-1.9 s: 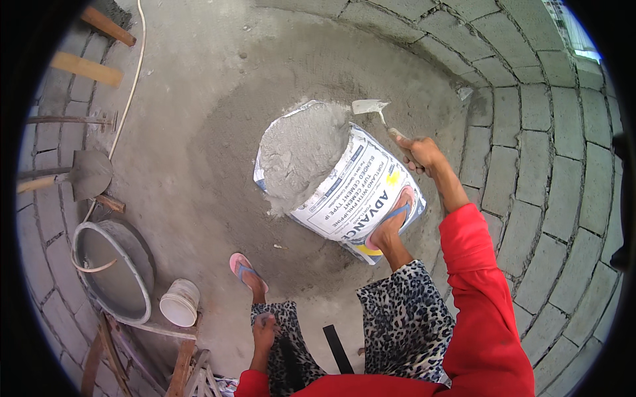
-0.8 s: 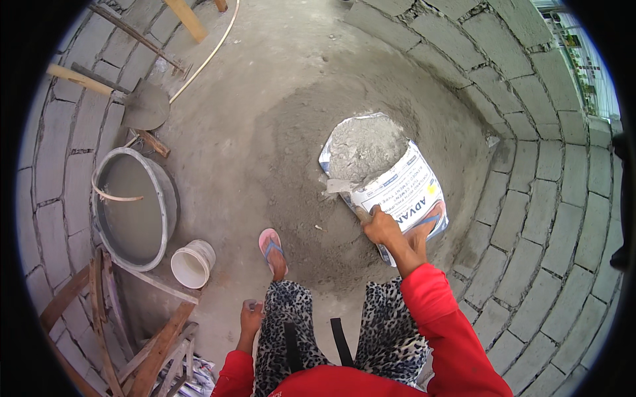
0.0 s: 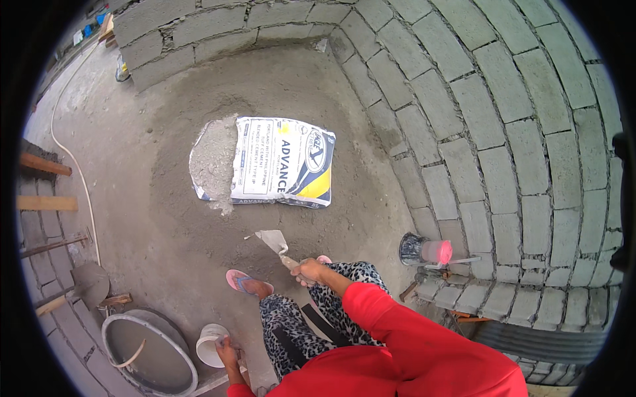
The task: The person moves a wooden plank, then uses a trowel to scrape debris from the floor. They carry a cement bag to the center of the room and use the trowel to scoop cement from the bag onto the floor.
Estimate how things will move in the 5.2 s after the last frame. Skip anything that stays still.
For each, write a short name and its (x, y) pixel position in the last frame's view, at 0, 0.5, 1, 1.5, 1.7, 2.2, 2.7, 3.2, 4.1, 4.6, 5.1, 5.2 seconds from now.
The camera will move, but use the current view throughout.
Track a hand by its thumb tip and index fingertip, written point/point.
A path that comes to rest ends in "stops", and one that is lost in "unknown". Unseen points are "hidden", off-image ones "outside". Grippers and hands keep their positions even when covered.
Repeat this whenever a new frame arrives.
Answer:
metal trowel with wooden handle: (279, 249) (351, 255) (349, 256) (347, 265) (350, 267) (363, 277) (397, 298) (426, 289) (423, 285) (423, 285) hidden hidden
left hand: (225, 335)/(225, 337) (297, 320)/(293, 322) (311, 328)/(307, 333) (309, 328)/(304, 332) (302, 328)/(296, 332) (310, 314)/(302, 316) (372, 284)/(362, 284) (390, 262)/(381, 262) (416, 303)/(405, 302) (362, 349)/(351, 352) (397, 338)/(390, 342) (409, 325)/(401, 328)
right hand: (292, 272)/(296, 277) (349, 270)/(350, 275) (332, 267)/(334, 270) (327, 273)/(329, 274) (327, 273)/(328, 272) (359, 292)/(356, 293) (398, 304)/(393, 308) (428, 296)/(426, 301) (425, 299)/(427, 300) (431, 298)/(429, 298) (459, 269)/(457, 270) (465, 255)/(461, 255)

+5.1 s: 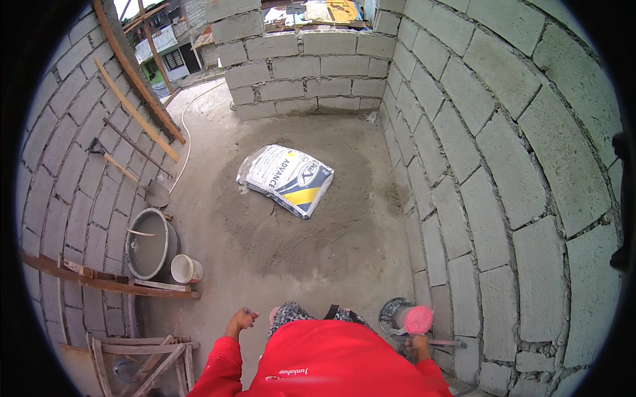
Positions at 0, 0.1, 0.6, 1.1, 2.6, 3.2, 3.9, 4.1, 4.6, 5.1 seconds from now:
left hand: (256, 312)/(253, 315) (274, 310)/(270, 313) (289, 250)/(288, 256) (299, 258)/(300, 264) (306, 209)/(308, 217) (302, 211)/(304, 222) (306, 210)/(308, 217) (308, 208)/(309, 216) (305, 209)/(305, 214) (267, 180)/(268, 182)
right hand: (410, 335)/(408, 336) (424, 317)/(422, 318) (417, 251)/(416, 254) (402, 184)/(402, 187) (328, 157)/(332, 158) (328, 173)/(328, 175) (324, 163)/(325, 167) (328, 167)/(328, 168) (325, 165)/(324, 167) (297, 133)/(296, 138)

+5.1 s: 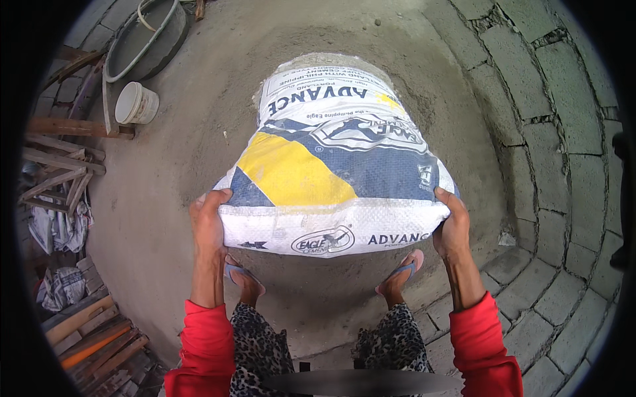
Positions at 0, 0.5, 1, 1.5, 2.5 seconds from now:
left hand: (225, 192)/(234, 189) (273, 226)/(273, 221) (256, 267)/(259, 258) (265, 290)/(263, 281) (274, 296)/(268, 294)
right hand: (438, 193)/(423, 184) (400, 228)/(397, 225) (391, 271)/(385, 266) (361, 296)/(359, 295) (364, 302)/(368, 303)

